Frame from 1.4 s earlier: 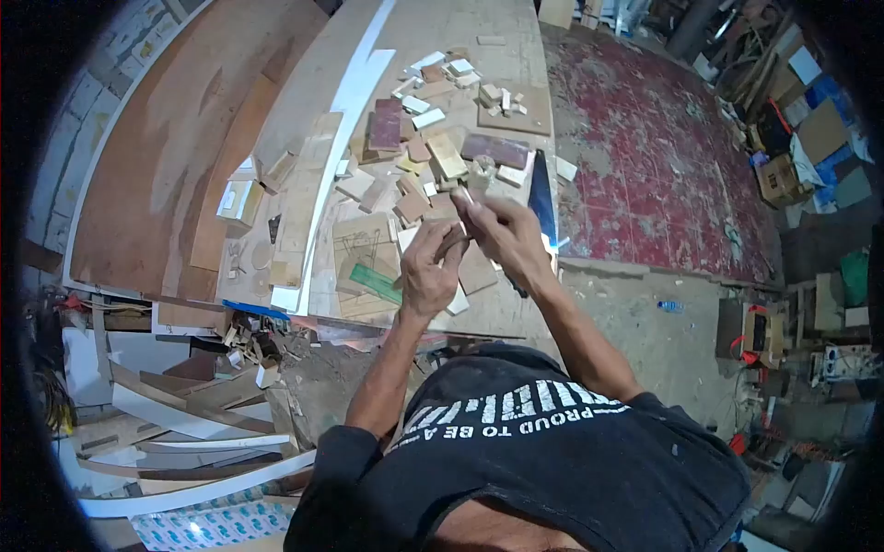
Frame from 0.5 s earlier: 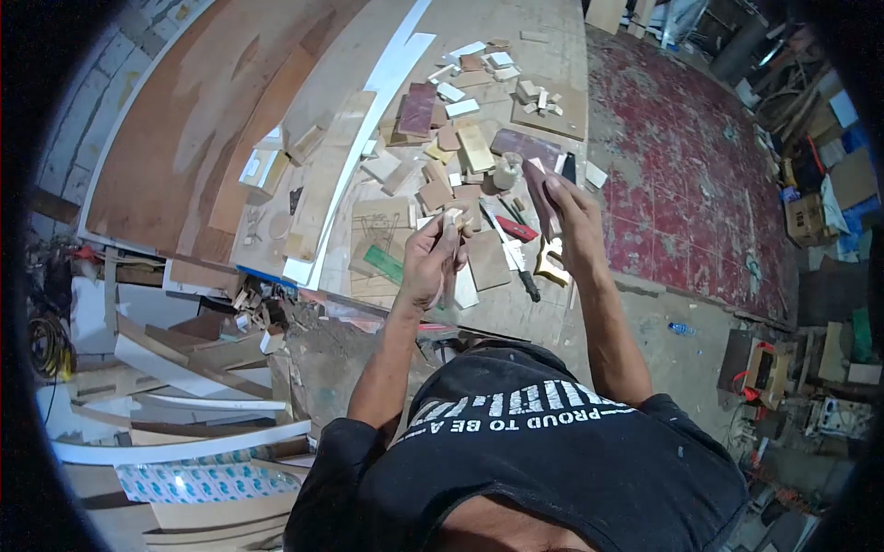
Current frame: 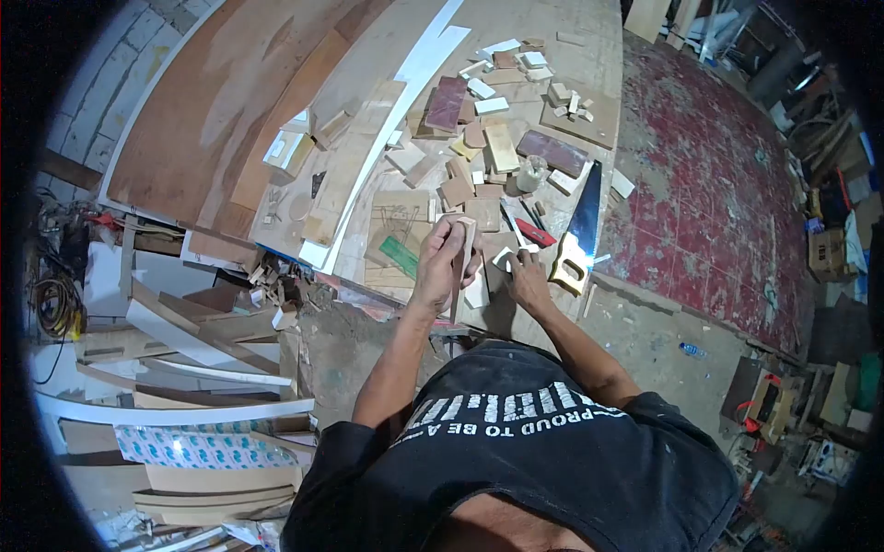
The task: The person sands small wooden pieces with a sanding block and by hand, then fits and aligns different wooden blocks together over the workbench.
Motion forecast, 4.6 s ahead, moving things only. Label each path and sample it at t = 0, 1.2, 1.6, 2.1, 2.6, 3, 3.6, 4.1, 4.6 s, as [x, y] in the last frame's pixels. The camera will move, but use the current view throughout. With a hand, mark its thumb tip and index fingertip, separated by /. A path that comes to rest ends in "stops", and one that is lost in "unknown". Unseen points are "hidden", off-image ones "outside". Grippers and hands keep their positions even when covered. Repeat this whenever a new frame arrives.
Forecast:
long narrow wooden piece: [460, 265] [494, 247] [499, 223] [504, 199] [508, 179] [546, 159] [560, 175] stops
white sanding block with maroon sandpaper: [514, 258] [518, 277] stops
thin white glue applicator stick: hidden hidden hidden hidden [584, 155] [609, 154] [585, 169] [588, 181] [604, 196]
left hand: [454, 225]/[465, 226] [495, 234]/[485, 222] [525, 181]/[513, 152] [524, 181]/[526, 159] [520, 167]/[514, 155] [552, 165]/[553, 152] [568, 176]/[556, 165] [561, 175]/[545, 167] [562, 193]/[557, 174]
right hand: [503, 276]/[508, 258] [537, 165]/[532, 159] [524, 170]/[528, 170] [537, 153]/[540, 156] [614, 156]/[609, 154] [637, 174]/[630, 166] [614, 199]/[615, 178] [623, 217]/[632, 214] [645, 216]/[640, 200]

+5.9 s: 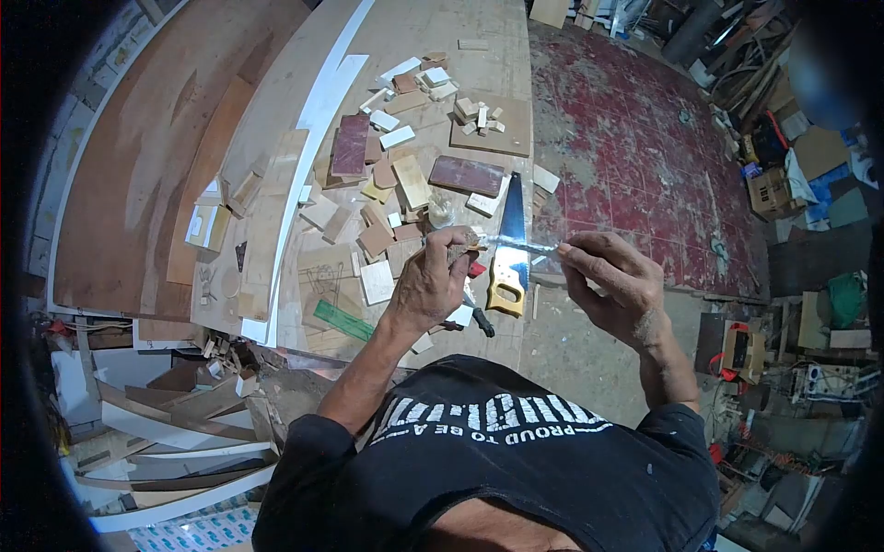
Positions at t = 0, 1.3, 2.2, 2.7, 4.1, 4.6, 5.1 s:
long narrow wooden piece: [467, 251] [467, 256] [462, 260] [415, 263] [364, 340] [380, 338] [396, 335]
thin white glue applicator stick: [521, 246] [511, 258] [515, 269] [493, 224] [432, 205] hidden hidden
left hand: [465, 259]/[458, 232] [470, 265]/[459, 243] [462, 271]/[446, 250] [419, 262]/[413, 242] [338, 306]/[351, 293] [372, 301]/[389, 288] [394, 289]/[421, 283]
right hand: [570, 269]/[565, 248] [561, 277]/[554, 260] [558, 259]/[545, 264] [530, 215]/[523, 220] [435, 208]/[423, 199] [391, 317]/[370, 291] [412, 308]/[409, 281]

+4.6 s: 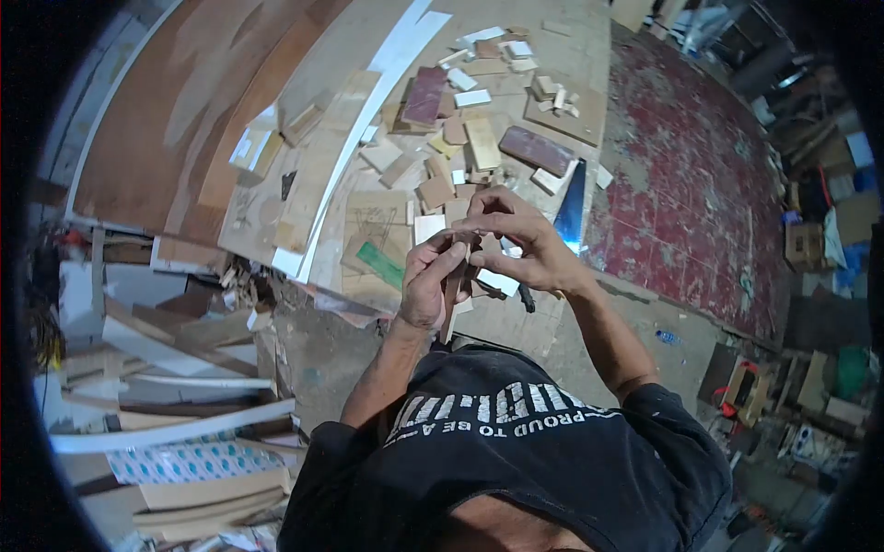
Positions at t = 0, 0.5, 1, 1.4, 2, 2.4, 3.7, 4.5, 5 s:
long narrow wooden piece: [454, 283] [481, 281] [497, 277] [523, 240] [542, 269] [537, 269] [533, 272] [574, 261] [582, 264]
left hand: [456, 242]/[475, 233] [490, 233]/[516, 233] [501, 218]/[526, 216] [533, 240]/[529, 209] [546, 282]/[554, 232] [541, 280]/[546, 232] [484, 236]/[492, 226] [533, 290]/[547, 290] [565, 292]/[571, 289]
right hand: [478, 262]/[462, 230] [507, 255]/[510, 227] [508, 271]/[520, 223] [554, 268]/[562, 229] [577, 278]/[565, 262] [572, 285]/[556, 268] [580, 286]/[579, 255] [604, 250]/[626, 218] [626, 216]/[635, 188]

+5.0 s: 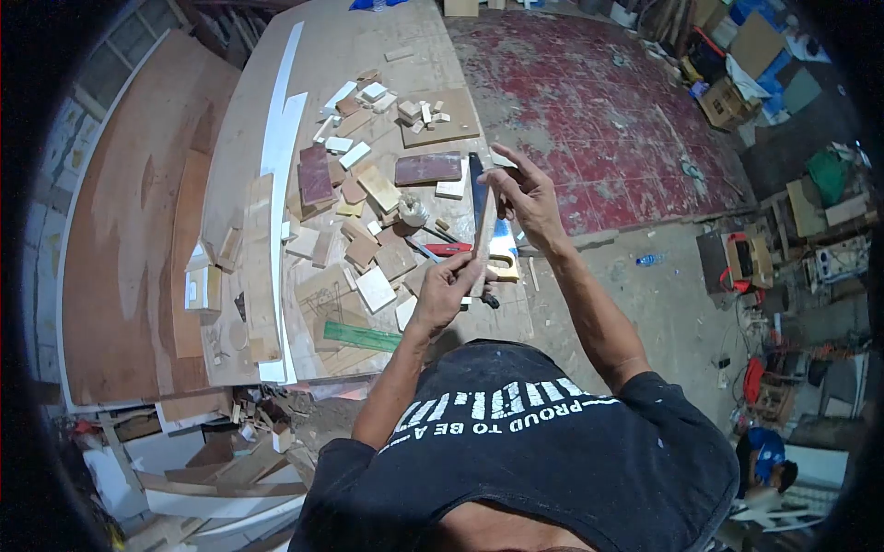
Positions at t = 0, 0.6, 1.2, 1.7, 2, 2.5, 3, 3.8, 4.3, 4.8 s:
long narrow wooden piece: [485, 237] [368, 281] [358, 287] [362, 287] [364, 283] [368, 288] [352, 273] [417, 301] [414, 294] [365, 360]
white sanding block with maroon sandpaper: [454, 295] [454, 295] [454, 295] [454, 295] [454, 295] [454, 295] [446, 294] [417, 276] [395, 252] [360, 306]
left hand: [484, 269]/[492, 263] [383, 288]/[377, 286] [370, 292]/[363, 291] [372, 290]/[364, 285] [374, 289]/[366, 284] [376, 291]/[368, 285] [380, 294]/[376, 286] [437, 311]/[428, 294] [439, 324]/[414, 295] [386, 390]/[352, 336]
right hand: [496, 174]/[495, 147] [541, 264]/[539, 254] [578, 318]/[581, 311] [573, 349]/[576, 339] [568, 360]/[574, 350] [541, 357]/[555, 360] [451, 310]/[442, 287] [415, 288]/[417, 276] [394, 267]/[397, 258] [350, 325]/[359, 309]

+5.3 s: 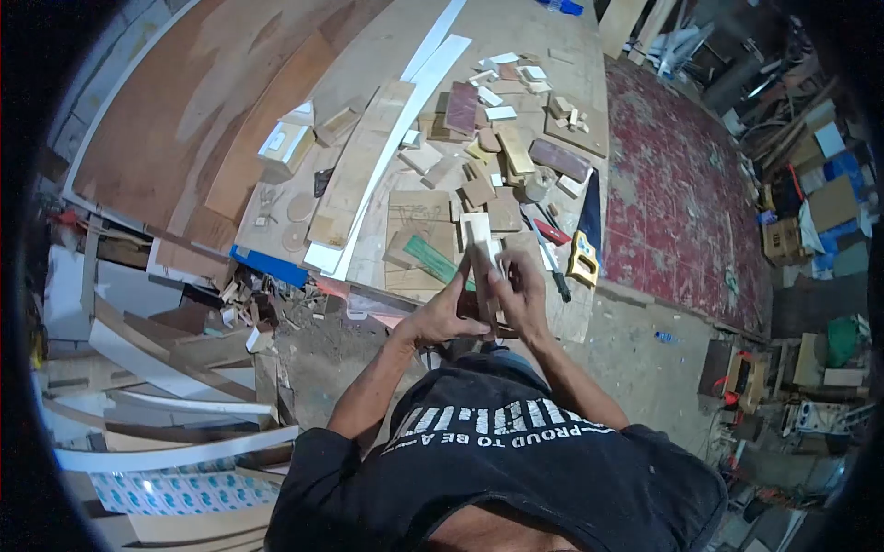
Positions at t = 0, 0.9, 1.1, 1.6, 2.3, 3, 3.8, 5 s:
long narrow wooden piece: [479, 283] [490, 262] [501, 266] [518, 261] [524, 256] [488, 173] [500, 195] [522, 216]
white sanding block with maroon sandpaper: [482, 254] [491, 241] [490, 200] [528, 207] [541, 157] [558, 200] [514, 193] [534, 185]
left hand: [487, 329]/[472, 248] [482, 244]/[465, 203] [497, 254]/[479, 209] [518, 248]/[509, 206] [530, 252]/[526, 211] [490, 162]/[490, 143] [498, 180]/[500, 161] [520, 195]/[520, 154]
right hand: [491, 258]/[495, 251] [502, 237]/[500, 225] [504, 212]/[502, 205] [537, 211]/[537, 208] [552, 170]/[552, 173] [565, 203]/[565, 192] [519, 193]/[528, 179] [547, 178]/[547, 167]

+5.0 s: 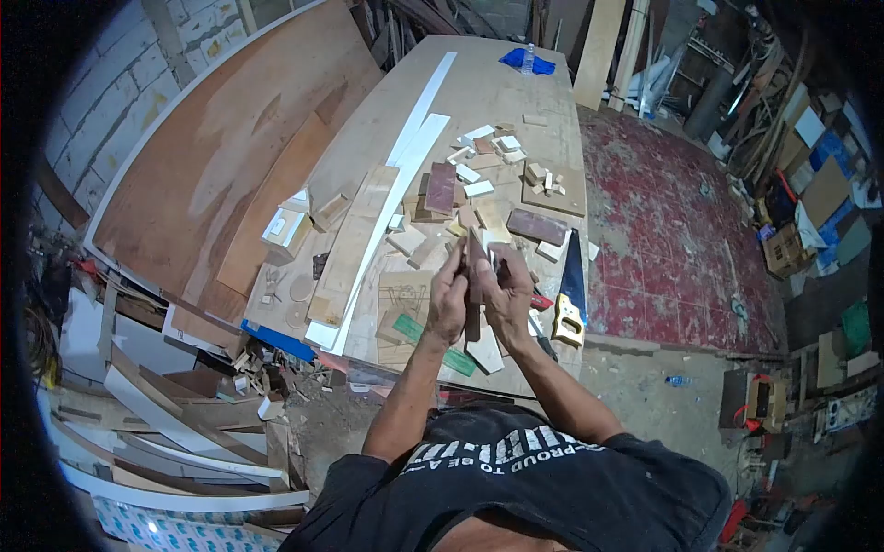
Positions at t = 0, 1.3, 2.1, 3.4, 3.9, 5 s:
long narrow wooden piece: [472, 293] [464, 266] [441, 294] [454, 299] [464, 314] [463, 297]
white sanding block with maroon sandpaper: [481, 262] [478, 238] [498, 246] [479, 209] [471, 250] [512, 280]
left hand: [468, 273]/[467, 235] [463, 277]/[466, 254] [437, 266]/[444, 245] [438, 271]/[449, 249] [449, 268]/[461, 249] [455, 270]/[456, 245]
right hand: [485, 256]/[487, 245] [487, 231]/[487, 229] [508, 234]/[499, 230] [484, 208]/[487, 195] [470, 255]/[478, 233] [524, 276]/[518, 263]

